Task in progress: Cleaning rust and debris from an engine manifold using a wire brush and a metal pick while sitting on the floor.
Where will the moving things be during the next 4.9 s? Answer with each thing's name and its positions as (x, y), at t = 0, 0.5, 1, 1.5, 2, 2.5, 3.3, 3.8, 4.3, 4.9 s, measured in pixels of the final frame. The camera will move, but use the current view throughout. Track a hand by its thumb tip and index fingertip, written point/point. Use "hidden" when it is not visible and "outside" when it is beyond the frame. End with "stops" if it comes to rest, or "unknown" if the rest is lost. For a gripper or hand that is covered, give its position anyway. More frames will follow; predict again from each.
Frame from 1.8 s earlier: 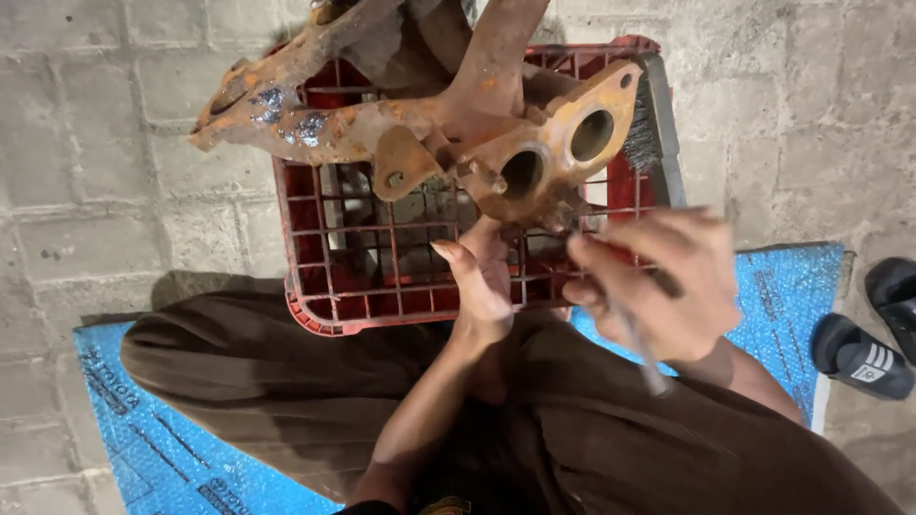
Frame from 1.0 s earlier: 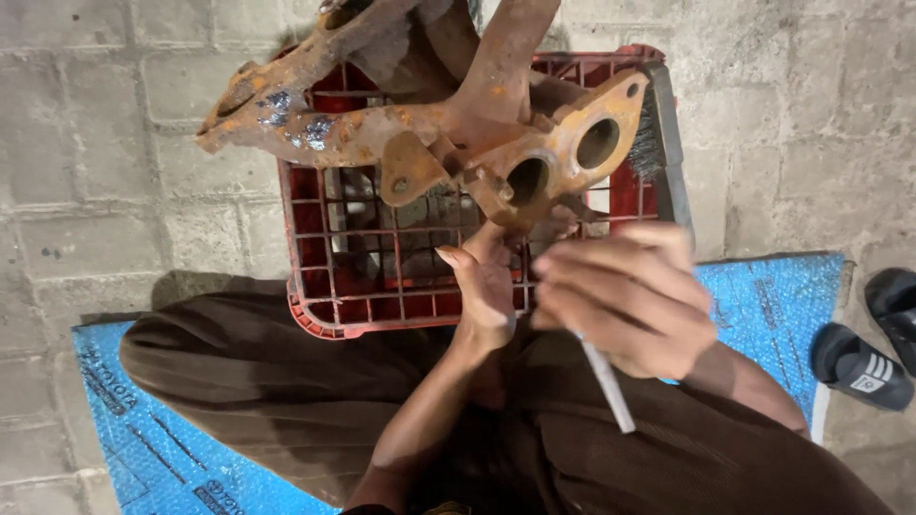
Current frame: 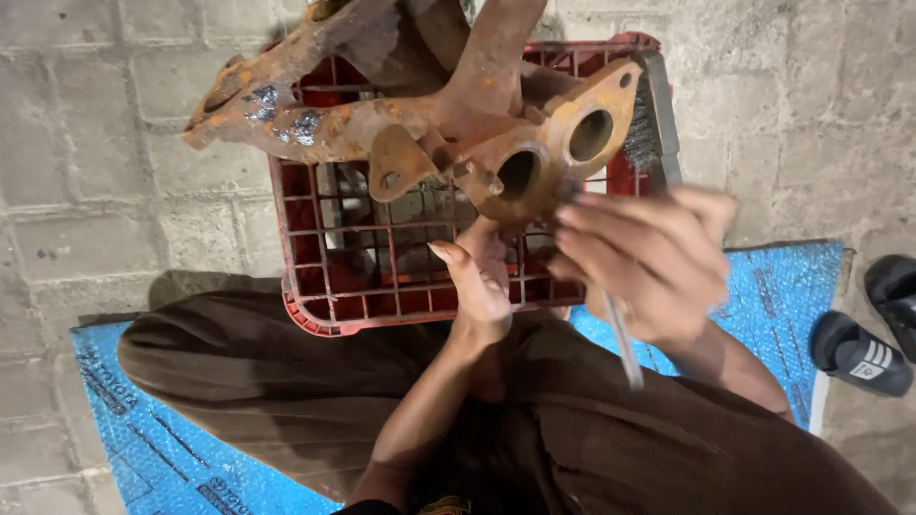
small silver-handled wire brush: (604, 286) (730, 182) (696, 220) (615, 275) (638, 285) (585, 305) (602, 294) (686, 231) (770, 174) (687, 182)
left hand: (432, 251)/(533, 199) (448, 239)/(508, 198) (454, 235)/(542, 207) (456, 236)/(523, 187) (448, 235)/(532, 188) (445, 235)/(536, 197) (461, 238)/(514, 188) (478, 229)/(527, 213) (540, 225)/(553, 207) (533, 216)/(541, 198)
right hand: (552, 268)/(554, 257) (660, 175)/(665, 166) (651, 211)/(652, 196) (606, 260)/(593, 264) (614, 254)/(607, 245) (546, 290)/(542, 294) (607, 258)/(587, 261) (655, 218)/(661, 206) (746, 151)/(766, 132) (664, 162)/(672, 177)

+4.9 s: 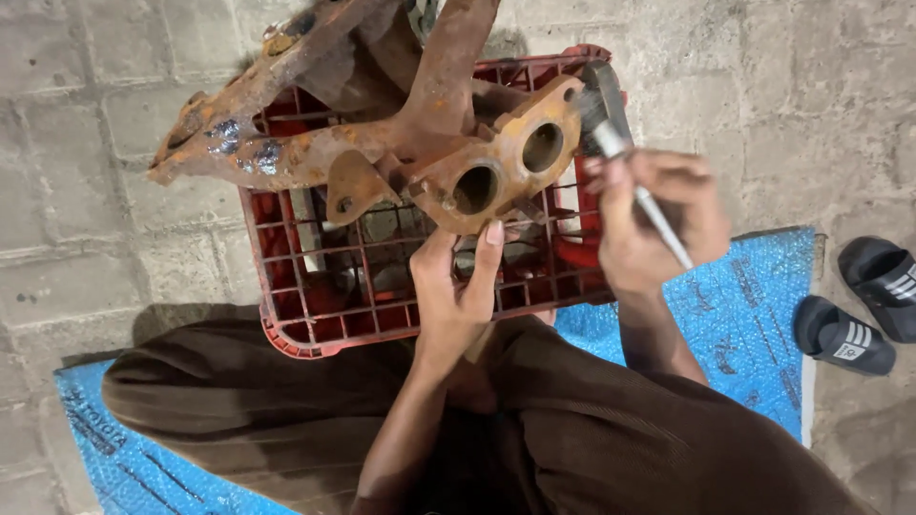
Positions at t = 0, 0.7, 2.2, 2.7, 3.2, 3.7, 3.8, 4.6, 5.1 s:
small silver-handled wire brush: (637, 186) (592, 218) (639, 194) (679, 189) (692, 169) (698, 154) (705, 161) (694, 204) (598, 216)
right hand: (613, 169)/(622, 181) (584, 179)/(600, 203) (620, 184)/(633, 168) (665, 154)/(657, 175) (678, 128)/(673, 182) (696, 112)/(679, 151) (681, 113)/(673, 166) (680, 169)/(682, 207) (581, 210)/(597, 201)

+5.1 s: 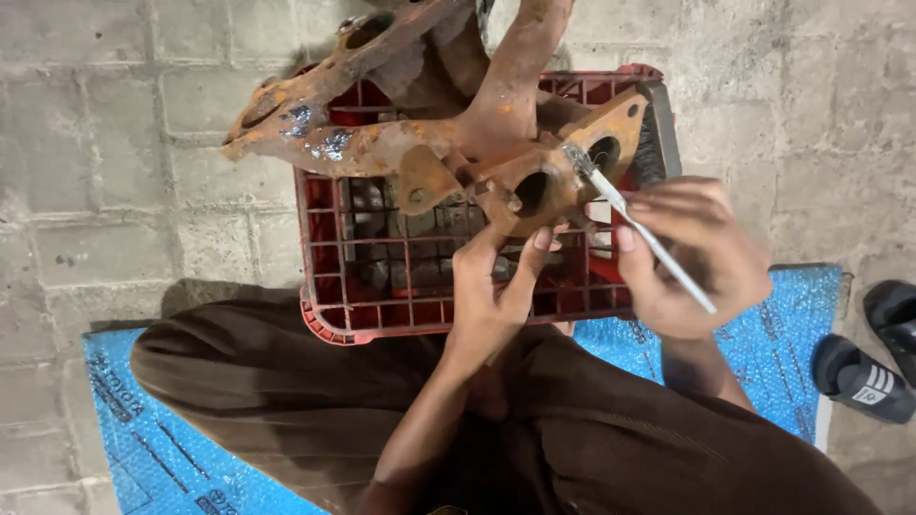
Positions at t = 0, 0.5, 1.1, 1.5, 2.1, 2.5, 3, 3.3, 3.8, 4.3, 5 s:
small silver-handled wire brush: (640, 230) (570, 280) (593, 282) (602, 244) (580, 267) (612, 253) (576, 276) (595, 258) (571, 286) (566, 274) (619, 254)
left hand: (547, 238)/(550, 218) (538, 236)/(545, 236) (539, 238)/(544, 230) (541, 240)/(543, 228) (540, 240)/(544, 238) (538, 237)/(546, 240) (539, 238)/(544, 232) (538, 239)/(544, 238) (550, 240)/(549, 237) (536, 240)/(542, 244) (548, 242)/(550, 226)
right hand: (623, 223)/(641, 215) (569, 261)/(573, 277) (574, 258)/(573, 274) (587, 239)/(596, 258) (576, 246)/(583, 270) (590, 246)/(591, 263) (566, 253)/(562, 270) (581, 249)/(581, 268) (570, 269)/(554, 285) (572, 255)/(569, 275) (623, 230)/(632, 241)

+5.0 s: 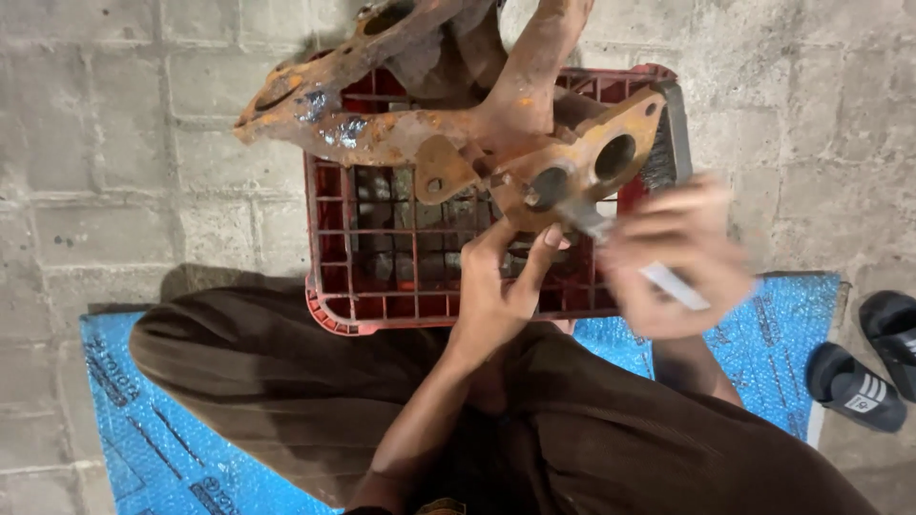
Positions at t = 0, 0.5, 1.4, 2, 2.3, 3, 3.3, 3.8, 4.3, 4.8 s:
rusty exhaust manifold: (482, 116) (473, 115) (469, 113) (473, 111) (472, 110) (468, 112) (467, 114) (479, 111) (500, 107) (494, 105)
small silver-handled wire brush: (627, 250) (648, 233) (623, 232) (543, 285) (549, 295) (545, 301) (532, 314) (495, 299) (496, 292) (498, 292)
left hand: (556, 237)/(559, 221) (552, 234)/(558, 224) (547, 229)/(554, 241) (547, 237)/(543, 243) (553, 236)/(546, 243) (551, 237)/(542, 246) (548, 243)/(537, 256) (529, 264)/(540, 216) (545, 254)/(537, 271) (543, 255)/(541, 263)
right hand: (631, 227)/(640, 238) (628, 212)/(635, 225) (604, 237)/(607, 254) (537, 269)/(535, 291) (542, 284)/(537, 303) (540, 285)/(539, 306) (532, 302)/(529, 321) (475, 278)/(495, 303) (493, 285)/(492, 275) (499, 302)/(504, 287)

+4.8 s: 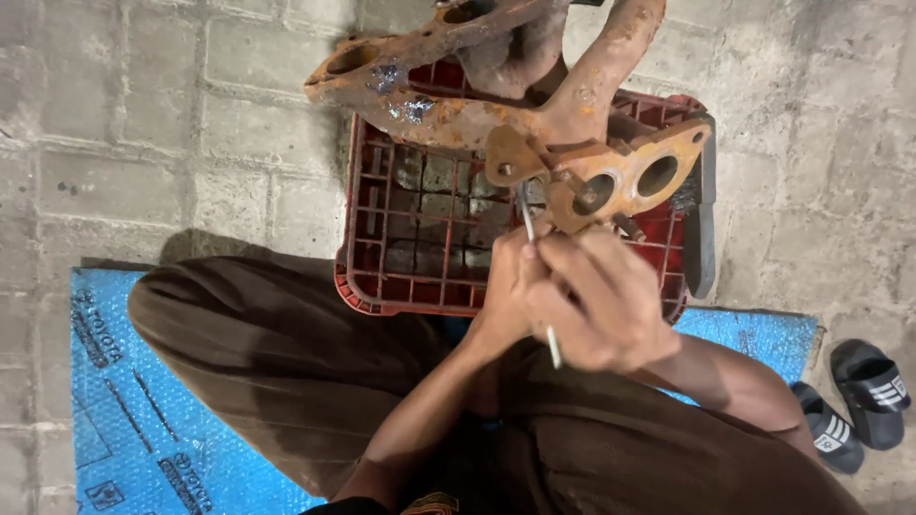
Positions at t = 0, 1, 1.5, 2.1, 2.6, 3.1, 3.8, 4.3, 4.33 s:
small silver-handled wire brush: (540, 275) (555, 288) (546, 284) (526, 269) (532, 274) (557, 293) (550, 269) stops
right hand: (544, 282)/(542, 272) (551, 251)/(543, 269) (558, 271)/(536, 278) (523, 243)/(525, 257) (521, 230)/(518, 252) (544, 283)/(545, 281) (551, 260)/(546, 278) stops

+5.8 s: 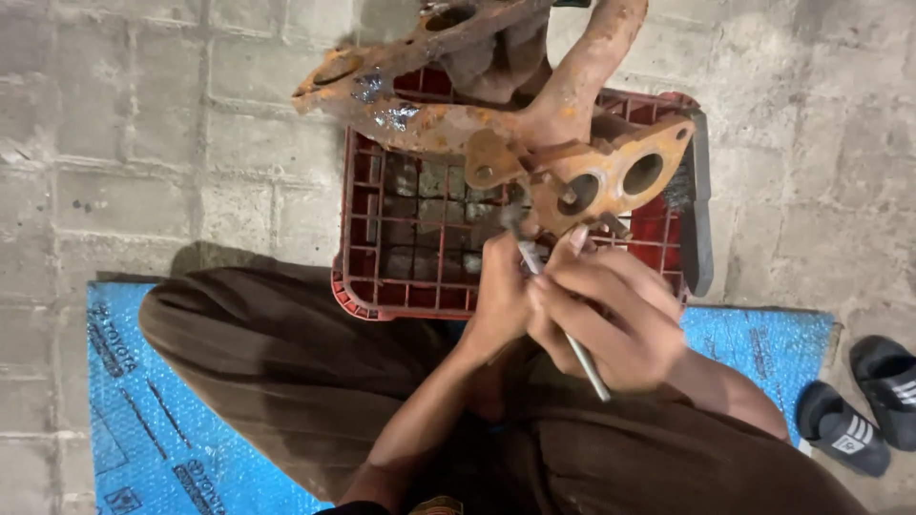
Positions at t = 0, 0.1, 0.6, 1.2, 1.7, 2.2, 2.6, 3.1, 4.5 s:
rusty exhaust manifold: (521, 110) (514, 112) (512, 111) (497, 113) (491, 110) (501, 113) (518, 114) (518, 119) (527, 123)
small silver-handled wire brush: (555, 305) (585, 292) (670, 74) (594, 71) (579, 80) outside (736, 28) (696, 67) (699, 66)
left hand: (573, 255)/(555, 262) (577, 242)/(566, 248) (578, 240)/(584, 220) (562, 232)/(565, 225) (553, 230)/(556, 231) (540, 240)/(540, 238) (513, 255)/(519, 241) (518, 259)/(525, 232) (525, 265)/(524, 249)
right hand: (548, 279)/(547, 288) (573, 288)/(579, 284) (619, 90)/(623, 88) (569, 58)/(560, 35) (554, 58)/(548, 55) (640, 27)/(633, 21) (712, 51)/(721, 14) (683, 69)/(674, 60) (713, 48)/(709, 42)

